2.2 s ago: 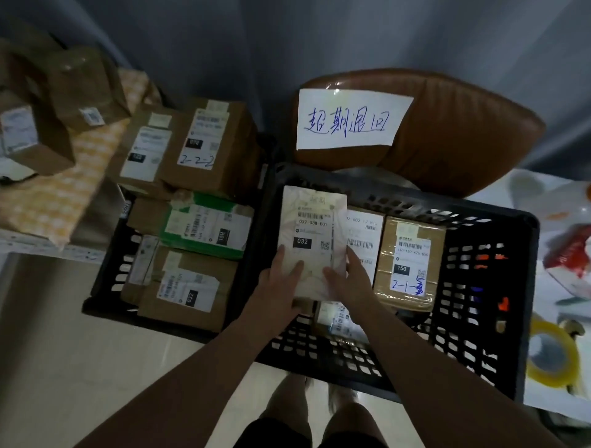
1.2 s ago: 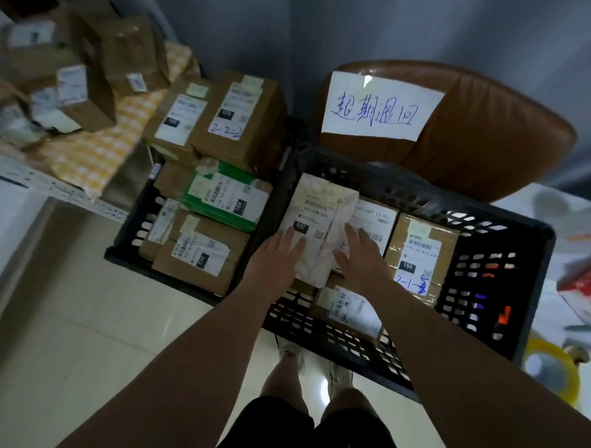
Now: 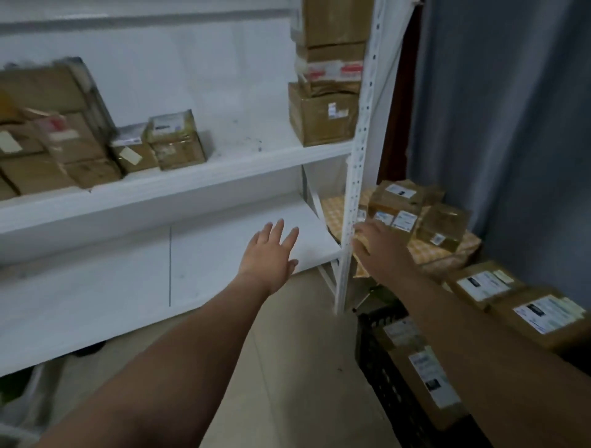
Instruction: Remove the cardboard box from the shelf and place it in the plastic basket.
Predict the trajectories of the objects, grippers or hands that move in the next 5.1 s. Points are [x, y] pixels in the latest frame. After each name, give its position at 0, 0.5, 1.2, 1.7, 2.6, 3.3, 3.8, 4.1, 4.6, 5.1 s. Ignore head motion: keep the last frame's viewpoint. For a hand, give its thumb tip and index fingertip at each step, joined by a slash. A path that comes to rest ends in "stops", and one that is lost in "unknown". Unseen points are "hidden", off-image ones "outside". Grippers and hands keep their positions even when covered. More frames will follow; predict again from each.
cardboard box marked 4-2-3: hidden outside outside outside [210, 56] [225, 79] [209, 76] [175, 85] [134, 97] [127, 111]
left hand: [297, 254]/[295, 219] [281, 120]/[276, 81] outside outside [224, 46]/[208, 57] [206, 79]/[199, 73] [202, 94]/[193, 73] [173, 144]/[165, 94] [133, 139]/[122, 85] [125, 143]/[116, 108]
right hand: [356, 237]/[356, 225] [320, 102]/[321, 84] outside outside [229, 124]/[247, 65] [246, 82]/[244, 66] [227, 77]/[232, 80] [189, 79]/[196, 87] [149, 82]/[144, 76] [145, 120]/[141, 95]

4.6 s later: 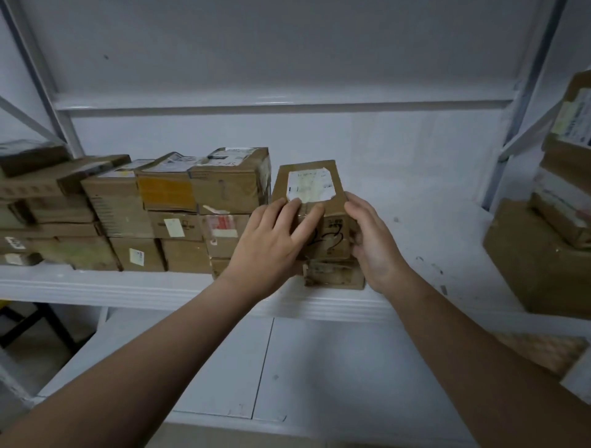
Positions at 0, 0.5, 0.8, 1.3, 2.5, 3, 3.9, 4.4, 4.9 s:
cardboard box marked 4-2-3: [311, 207] [295, 213] [298, 209] [287, 221] stops
cardboard box marked 2-2 with 150 label: [572, 118] [572, 118] [572, 118] [572, 118] outside [493, 181] [489, 231] [477, 242] [497, 276]
left hand: [295, 262]/[308, 202] [282, 259]/[288, 218] [310, 241]/[298, 211] [506, 197]/[483, 169] [569, 144]/[589, 138] [422, 229]/[422, 205] [436, 264]/[429, 236] [421, 277]/[422, 242] [450, 308]/[430, 266]
right hand: [343, 204]/[337, 193] [316, 241]/[321, 208] [332, 232]/[335, 204] [576, 193]/[576, 159] outside [556, 229]/[560, 245] [517, 273]/[524, 241] [507, 284]/[519, 246] [509, 322]/[533, 289]

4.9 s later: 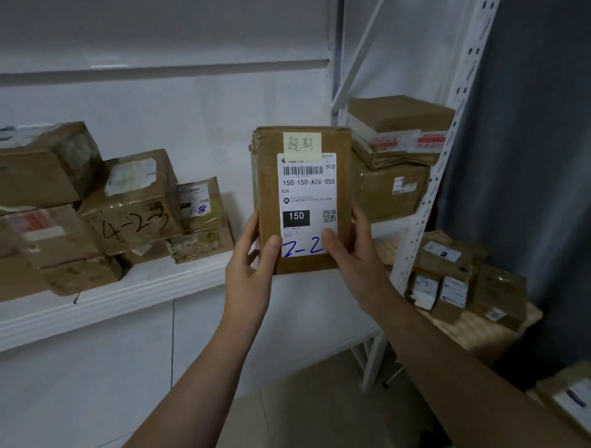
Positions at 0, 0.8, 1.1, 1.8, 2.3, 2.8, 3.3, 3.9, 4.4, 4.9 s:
cardboard box marked 2-2 with 150 label: [303, 199] outside outside hidden hidden hidden hidden hidden hidden hidden
left hand: [279, 235]/[263, 206] outside outside outside outside outside outside outside outside/[424, 393] [392, 258]/[373, 219]
right hand: [325, 233]/[336, 203] outside outside unknown

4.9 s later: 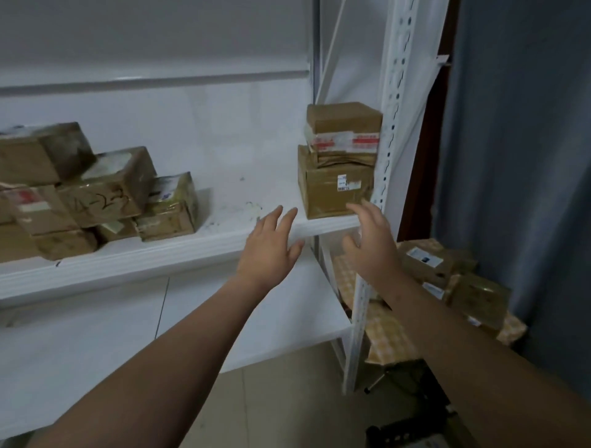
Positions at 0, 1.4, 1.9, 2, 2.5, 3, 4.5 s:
crumpled cardboard box with red and white tape: [343, 132] [265, 114] [248, 114] [244, 122] [232, 148] [246, 196] [235, 159]
left hand: [301, 237]/[291, 204] [235, 137]/[254, 146] [213, 141]/[223, 133] [217, 151]/[215, 141] [213, 169]/[200, 161] [238, 204]/[244, 141] [236, 194]/[210, 146]
right hand: [347, 230]/[348, 205] [287, 136]/[297, 129] [257, 146]/[261, 121] [260, 150]/[263, 123] [246, 170]/[254, 149] [256, 191]/[237, 157] [258, 160]/[271, 150]

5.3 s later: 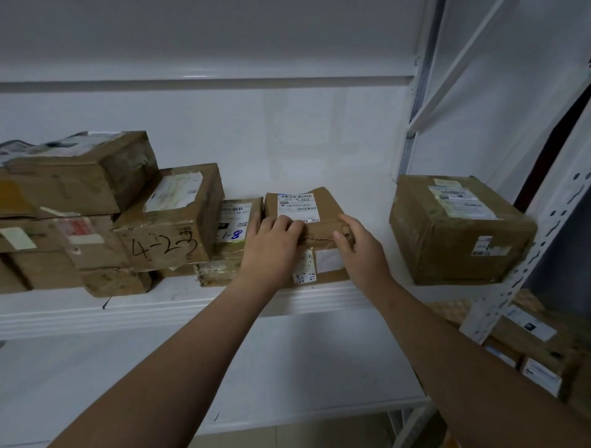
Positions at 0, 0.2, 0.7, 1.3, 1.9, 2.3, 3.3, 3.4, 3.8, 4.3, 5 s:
glossy taped cardboard box with yellow note: [460, 228] [460, 228] [448, 229] [452, 231] [443, 229] [440, 232] outside outside hidden hidden hidden
left hand: [303, 246]/[295, 231] [324, 248]/[310, 233] [449, 236]/[434, 207] [466, 242]/[462, 253] [460, 236]/[444, 224] [456, 247]/[444, 227] outside outside unknown
right hand: [336, 231]/[340, 214] [354, 233]/[356, 214] [509, 250]/[512, 232] [549, 238]/[538, 244] [550, 253]/[567, 226] [557, 263]/[577, 224] outside unknown

